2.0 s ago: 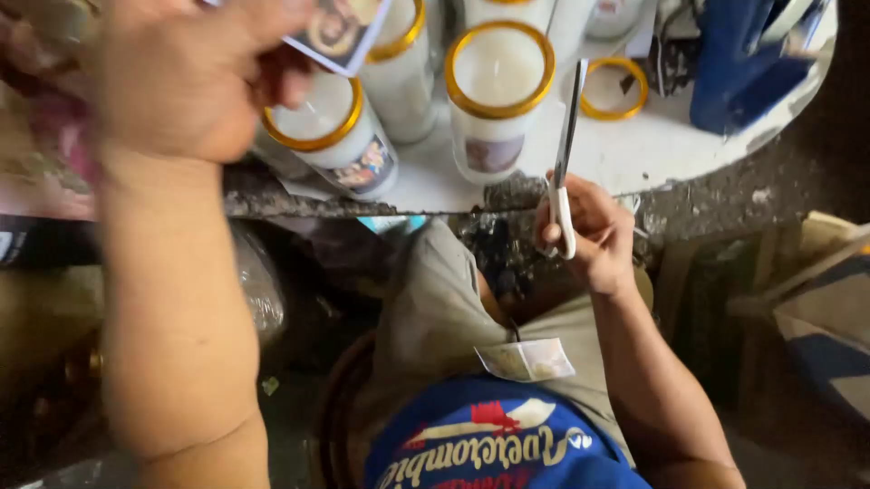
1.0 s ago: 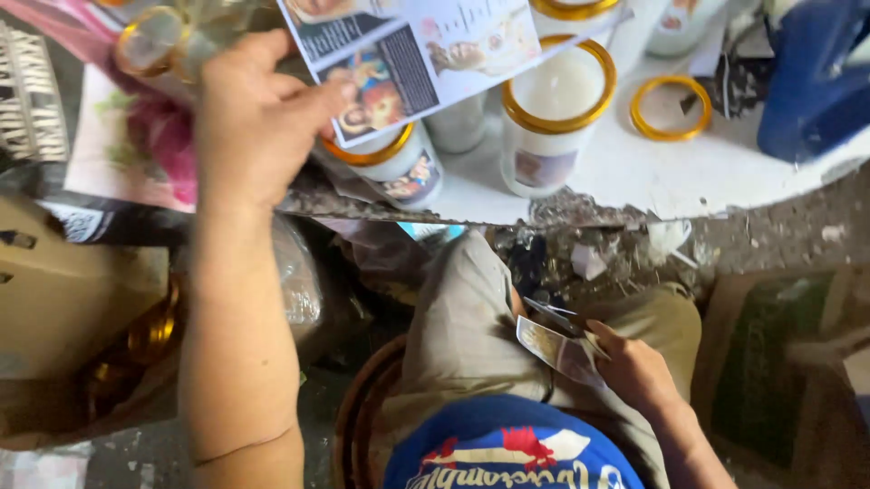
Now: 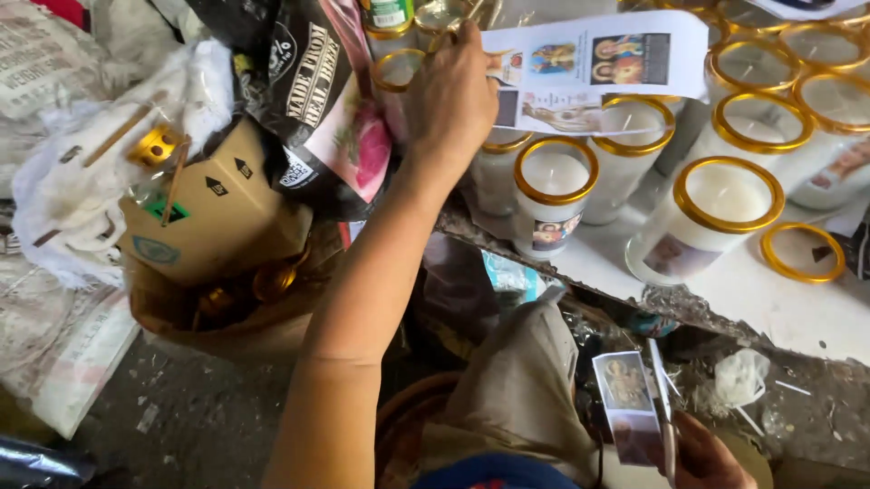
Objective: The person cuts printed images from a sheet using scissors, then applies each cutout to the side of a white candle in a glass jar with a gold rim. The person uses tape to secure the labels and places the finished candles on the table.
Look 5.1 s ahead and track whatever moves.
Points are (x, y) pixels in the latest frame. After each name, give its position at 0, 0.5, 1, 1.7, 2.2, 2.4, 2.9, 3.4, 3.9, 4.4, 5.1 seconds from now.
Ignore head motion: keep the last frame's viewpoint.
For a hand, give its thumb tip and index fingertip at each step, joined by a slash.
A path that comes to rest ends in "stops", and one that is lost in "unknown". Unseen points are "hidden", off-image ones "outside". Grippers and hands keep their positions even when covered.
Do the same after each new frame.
white-handled scissors: (665, 407) (707, 407) (725, 425) (691, 405) (691, 398) (694, 398) (788, 381) (711, 427) (700, 392) (709, 390) (729, 359)
printed sheet of religious images: (585, 71) (516, 92) stops
paper cutout with golden icon: (628, 405) (658, 386) (612, 306) (634, 320) (633, 318) (633, 319) (657, 346) (708, 304) (723, 310) (729, 313) (733, 300)
purple picture cutout: hidden hidden hidden hidden hidden hidden hidden (848, 303) outside outside outside
left hand: (483, 72)/(473, 30) (640, 413)/(627, 367) (629, 316)/(638, 342) (655, 325)/(662, 351) (652, 326)/(659, 347) (649, 329)/(655, 351) (685, 354)/(676, 383) (671, 307)/(677, 323) (686, 314)/(692, 326) (695, 315)/(704, 331) (699, 305)/(705, 313)
right hand: (657, 450)/(672, 413) (669, 439)/(708, 395) (693, 459)/(709, 409) (668, 444)/(675, 394) (664, 438)/(678, 394) (664, 438)/(679, 394) (715, 394)/(769, 365) (672, 453)/(694, 411) (666, 429)/(681, 383) (674, 426)/(688, 379) (695, 396)/(691, 370)

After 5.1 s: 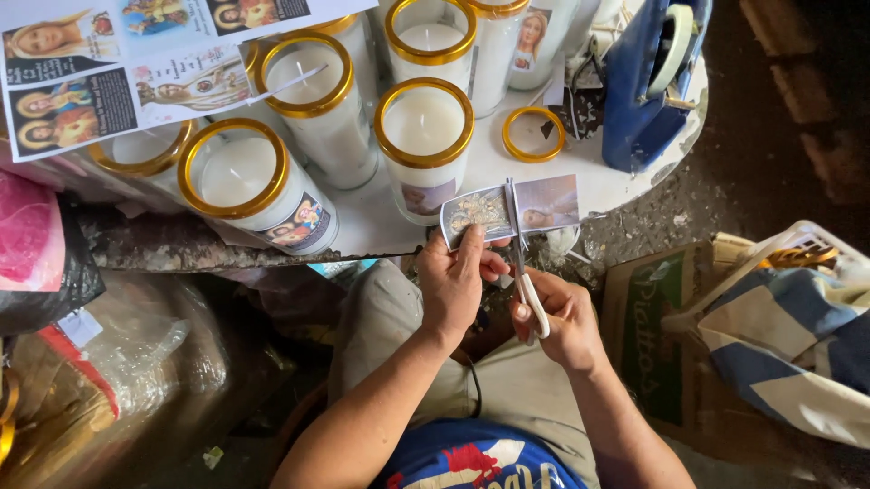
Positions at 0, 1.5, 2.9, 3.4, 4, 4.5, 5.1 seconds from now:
white-handled scissors: (521, 261) (525, 282) (545, 202) (539, 239) (507, 310) stops
paper cutout with golden icon: (500, 211) (478, 217) (470, 245) (500, 278) (444, 272) (446, 273) (453, 277)
left hand: (477, 227)/(487, 231) (478, 231)/(488, 237) (470, 260)/(475, 272) (488, 292)/(484, 299) (463, 271)/(449, 273) (464, 270)/(452, 270) (470, 277)/(460, 274)
right hand: (507, 309)/(500, 283) (516, 332)/(503, 291) (542, 251)/(554, 185) (513, 293)/(526, 236) (509, 369)/(495, 313) stops

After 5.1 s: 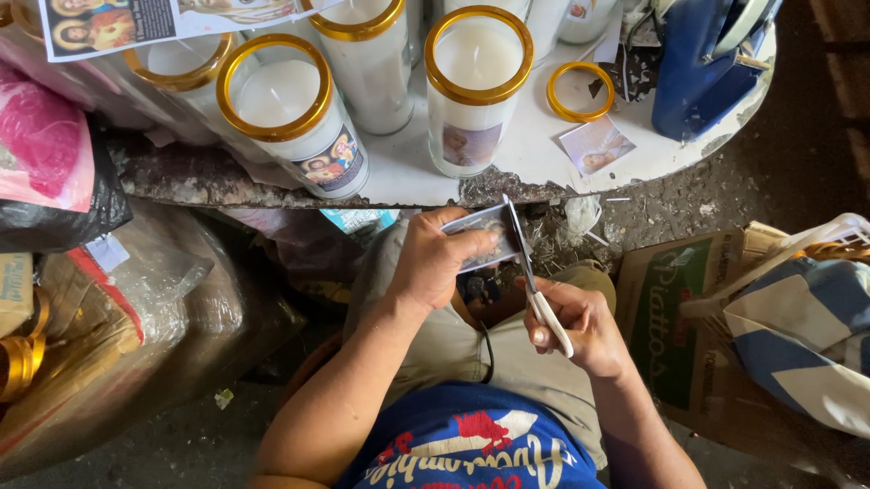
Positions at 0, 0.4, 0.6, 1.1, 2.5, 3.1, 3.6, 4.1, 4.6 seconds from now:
white-handled scissors: (530, 278) (580, 254) (666, 175) (648, 184) (532, 200) (567, 160) (597, 157) (626, 263) (545, 307)
printed sheet of religious images: (163, 20) (163, 20) (163, 20) (163, 20) (307, 86) (435, 127) (504, 118) (520, 119) (528, 130)
paper cutout with golden icon: (481, 236) (482, 246) (485, 251) hidden (621, 143) stops
left hand: (503, 234)/(492, 231) (500, 244)/(489, 237) (500, 246)/(504, 243) (579, 127)/(577, 61) (406, 239)/(403, 220) (404, 217)/(394, 186) (450, 227)/(458, 231) (500, 190)/(505, 173) (506, 198)/(514, 177)
right hand: (529, 337)/(521, 283) (550, 302)/(556, 277) (653, 223)/(679, 173) (641, 238)/(655, 196) (510, 273)/(528, 195) (527, 212)/(563, 150) (548, 215)/(587, 146) (582, 311)/(611, 252) (526, 368)/(532, 300)

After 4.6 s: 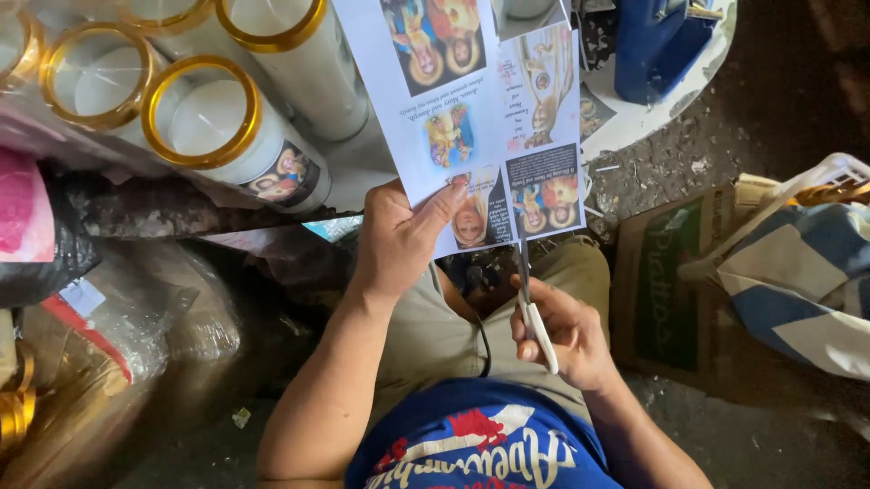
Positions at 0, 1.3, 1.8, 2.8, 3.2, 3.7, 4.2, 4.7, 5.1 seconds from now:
white-handled scissors: (526, 292) (521, 280) (530, 260) (547, 225) (551, 207) (550, 186) (548, 161) (544, 148) (546, 140)
printed sheet of religious images: (469, 115) (469, 113) (478, 97) (500, 93) (495, 82) (492, 75) (492, 75) (491, 75) (494, 87)
paper strip with two religious pictures: hidden hidden hidden (585, 138) (585, 121) (574, 111) (567, 92) (562, 86) (556, 71)
left hand: (462, 189)/(469, 165) (464, 200)/(471, 176) (483, 197)/(491, 173) (518, 123)/(513, 160) (523, 113)/(515, 144) (506, 109)/(503, 141) (501, 102)/(495, 142) (509, 98)/(494, 145) (509, 104)/(490, 149)
right hand: (513, 357)/(512, 287) (508, 338)/(508, 274) (523, 316)/(516, 257) (534, 280)/(531, 233) (536, 259)/(532, 208) (531, 238)/(529, 190) (524, 216)/(525, 167) (524, 199)/(522, 165) (526, 186)/(528, 177)

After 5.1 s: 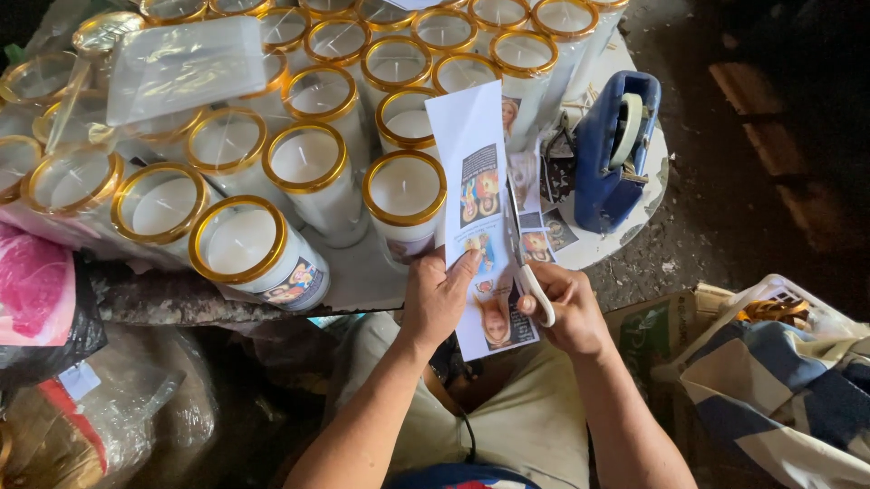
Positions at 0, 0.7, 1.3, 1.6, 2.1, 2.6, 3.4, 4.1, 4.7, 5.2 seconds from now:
white-handled scissors: (522, 258) (572, 249) (594, 255) (590, 276) (515, 356) (488, 371) (490, 368) (496, 360) (500, 356) (474, 427)
printed sheet of religious images: (478, 217) (500, 284) (492, 311) (468, 319) (371, 319) (384, 316) (388, 317) (400, 328) (386, 338) (347, 305)
left hand: (489, 236)/(474, 266) (489, 324)/(454, 350) (452, 371)/(469, 356) (464, 416)/(462, 341) (392, 322)/(407, 317) (406, 329)/(427, 323) (407, 323)/(429, 340) (418, 329)/(429, 362) (416, 344)/(426, 353) (362, 352)/(357, 365)
right hand: (505, 296)/(507, 287) (533, 296)/(545, 272) (532, 279)/(554, 262) (529, 289)/(556, 274) (479, 405)/(495, 353) (473, 430)/(472, 372) (471, 419)/(471, 370) (476, 413)/(479, 363) (482, 410)/(480, 369) (483, 487)/(464, 431)

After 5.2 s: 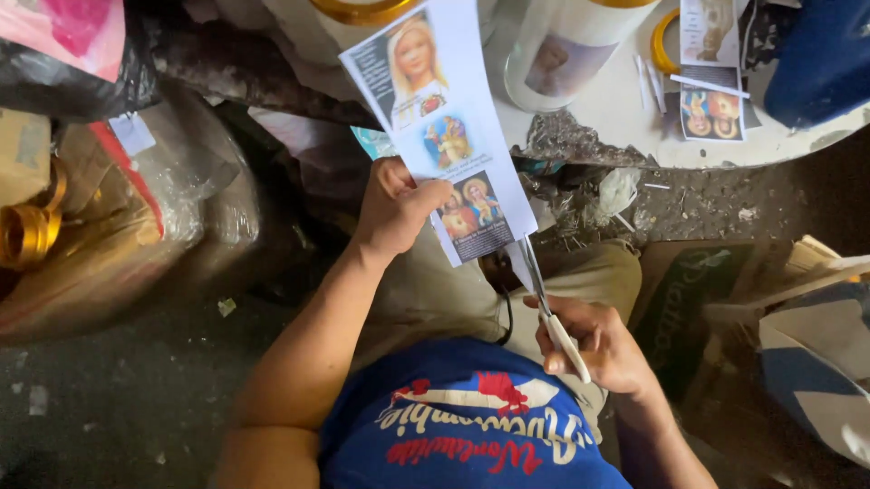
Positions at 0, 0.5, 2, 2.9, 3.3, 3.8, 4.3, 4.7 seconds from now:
white-handled scissors: (544, 306) (533, 293) (536, 285) (569, 293) (560, 254) (585, 236) (590, 228) (594, 219)
printed sheet of religious images: (442, 133) (456, 141) (470, 148) (479, 143) (533, 128) (572, 122) (576, 118) (581, 121)
left hand: (445, 194)/(436, 208) (452, 198)/(450, 212) (465, 213)/(460, 224) (493, 157)/(492, 170) (546, 131)/(538, 115) (597, 148)/(588, 136) (591, 145)/(572, 120) (609, 146)/(581, 120)
right hand: (541, 362)/(528, 307) (530, 352)/(516, 295) (529, 344)/(521, 285) (560, 351)/(546, 310) (538, 309)/(536, 255) (558, 283)/(557, 241) (557, 272)/(561, 229) (556, 266)/(561, 234)

